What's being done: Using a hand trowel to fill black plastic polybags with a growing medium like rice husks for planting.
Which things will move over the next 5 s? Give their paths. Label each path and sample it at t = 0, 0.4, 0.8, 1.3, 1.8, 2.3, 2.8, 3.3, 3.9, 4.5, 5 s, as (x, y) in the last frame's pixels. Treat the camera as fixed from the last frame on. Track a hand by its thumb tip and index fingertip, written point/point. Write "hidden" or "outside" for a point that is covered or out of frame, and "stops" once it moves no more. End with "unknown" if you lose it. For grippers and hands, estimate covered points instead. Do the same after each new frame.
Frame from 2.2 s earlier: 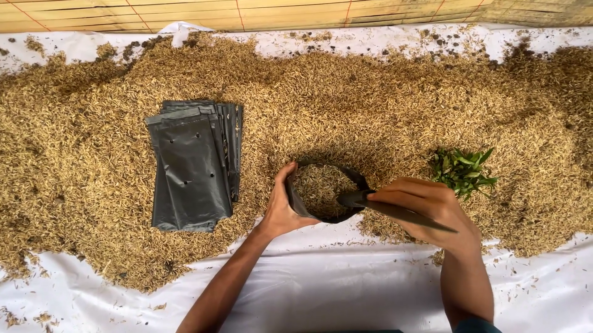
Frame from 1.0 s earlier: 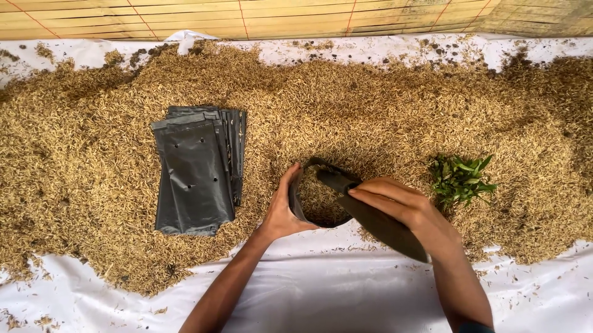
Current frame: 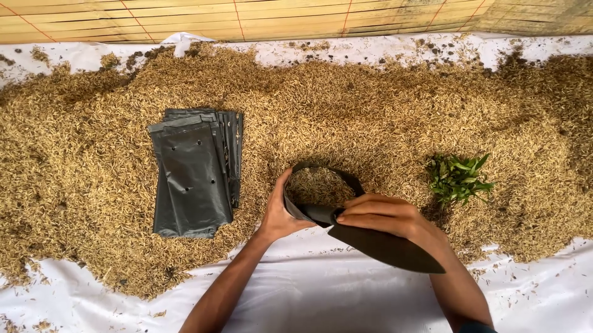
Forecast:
dark hand trowel: (365, 238) (364, 244) (383, 243) (392, 223) (375, 233) (362, 245) (353, 237) (363, 220) (338, 258) (360, 273) (387, 236)
right hand: (354, 231)/(340, 225) (354, 234)/(342, 232) (366, 228)/(358, 228) (379, 215)/(372, 214) (362, 222)/(351, 216) (357, 228)/(338, 226) (352, 222)/(326, 216) (361, 208)/(340, 201) (339, 240)/(319, 229) (356, 256)/(336, 244) (374, 236)/(363, 223)

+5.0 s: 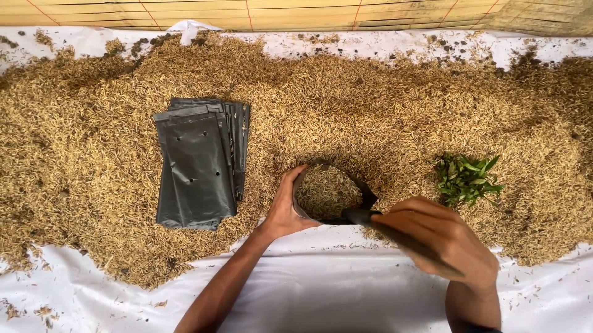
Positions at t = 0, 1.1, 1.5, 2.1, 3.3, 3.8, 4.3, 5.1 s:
dark hand trowel: (400, 237) (418, 170) (412, 167) (397, 166) (438, 141) (397, 70) (381, 46) (348, 59)
left hand: (324, 225)/(302, 167) (325, 225)/(306, 170) (324, 231)/(306, 167) (321, 181)/(328, 157) (305, 211)/(309, 160) (329, 228)/(297, 170) stops
right hand: (387, 236)/(376, 223) (408, 176)/(404, 165) (399, 170)/(393, 158) (382, 168)/(376, 165) (420, 158)/(413, 147) (415, 89)/(409, 78) (398, 55)/(394, 39) (360, 76)/(351, 64)

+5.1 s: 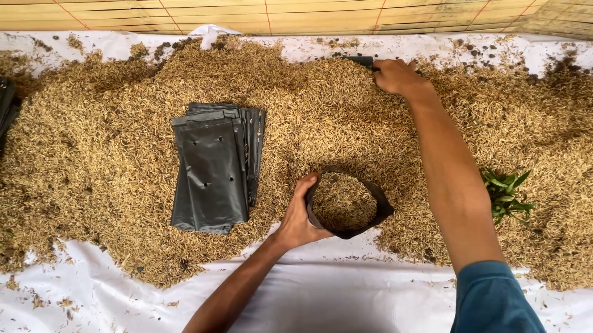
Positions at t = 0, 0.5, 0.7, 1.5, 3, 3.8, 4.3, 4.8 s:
dark hand trowel: (369, 63) (391, 61) (420, 63) (386, 54) (400, 70) (435, 67) (394, 136) (389, 148)
open black polybag with rice husks: (346, 203) (346, 204) (347, 204) (347, 204) (347, 202) (345, 191) stops
right hand: (381, 80)/(372, 67) (402, 70)/(398, 60) (434, 81)/(431, 75) (400, 70)/(394, 56) (427, 85)/(408, 64) (452, 64)/(450, 70) (405, 131)/(404, 136) (399, 134)/(403, 135)

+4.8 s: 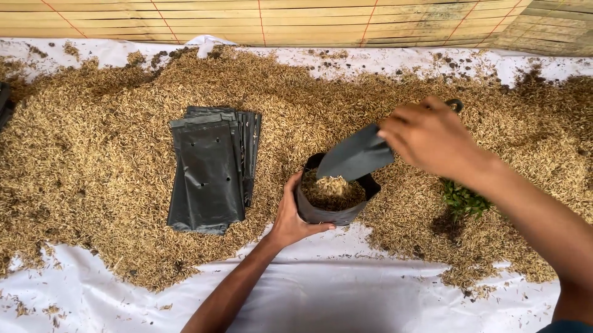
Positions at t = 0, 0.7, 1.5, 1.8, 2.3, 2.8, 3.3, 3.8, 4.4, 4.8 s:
dark hand trowel: (374, 148) (432, 76) (398, 94) (405, 93) (381, 152) (393, 168) (443, 157) (434, 177) (432, 170) (437, 179)
left hand: (331, 227)/(298, 173) (331, 234)/(304, 175) (332, 232)/(307, 175) (332, 230)/(306, 175) (333, 229)/(303, 172) (331, 227)/(301, 171) (332, 236)/(308, 173) (334, 185)/(336, 157) (332, 168)/(339, 163) (315, 184)/(328, 167)
right hand: (384, 134)/(387, 136) (437, 71)/(449, 72) (405, 94)/(404, 91) (418, 92)/(417, 91) (397, 151)/(392, 146) (404, 167)/(416, 156) (417, 179)/(427, 161) (435, 170)/(423, 161) (418, 166)/(409, 171) (417, 186)/(402, 190)

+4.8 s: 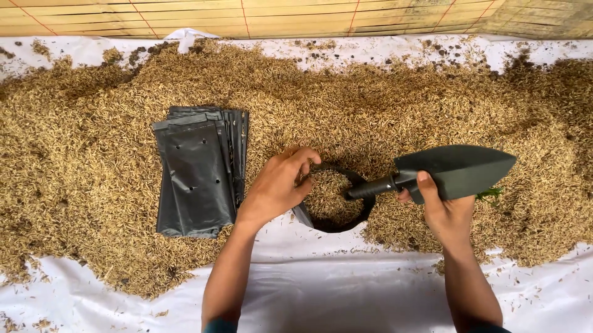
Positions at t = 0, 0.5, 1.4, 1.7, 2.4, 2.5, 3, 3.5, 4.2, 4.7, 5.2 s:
dark hand trowel: (428, 174) (388, 228) (353, 269) (347, 285) (366, 287) (371, 286) (404, 244) (417, 192) (418, 170) (405, 161) (395, 163)
left hand: (304, 182)/(317, 164) (300, 189)/(319, 184) (329, 177)/(341, 165) (330, 176)/(341, 168) (333, 179)/(343, 172) (333, 182)/(344, 175) (334, 180)/(343, 172) (332, 165)/(336, 180) (299, 192)/(315, 151) (329, 229)/(298, 176) (329, 229)/(301, 168)
right hand: (407, 182)/(393, 186) (390, 229)/(375, 223) (358, 258)/(337, 248) (345, 269)/(330, 262) (368, 277)/(347, 264) (370, 278)/(354, 265) (400, 239)/(394, 224) (416, 194)/(403, 192) (406, 166)/(400, 157) (398, 149)/(380, 155) (380, 161)/(383, 145)

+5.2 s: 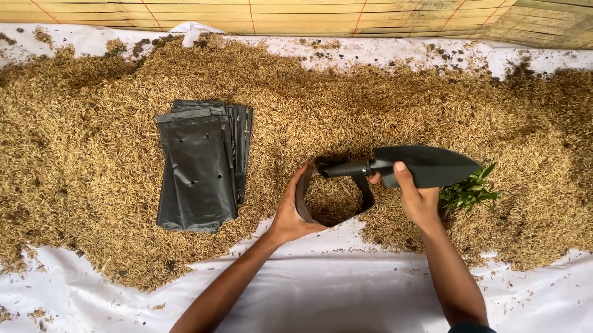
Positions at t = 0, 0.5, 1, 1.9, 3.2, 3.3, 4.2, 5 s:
dark hand trowel: (400, 166) (388, 171) (389, 166) (387, 180) (409, 183) (420, 190) (380, 237) (416, 201)
right hand: (386, 163)/(389, 147) (381, 170)/(384, 152) (383, 167)/(385, 148) (388, 174)/(386, 157) (406, 180)/(401, 172) (410, 186)/(404, 180) (371, 234)/(363, 228) (360, 215)/(358, 193)

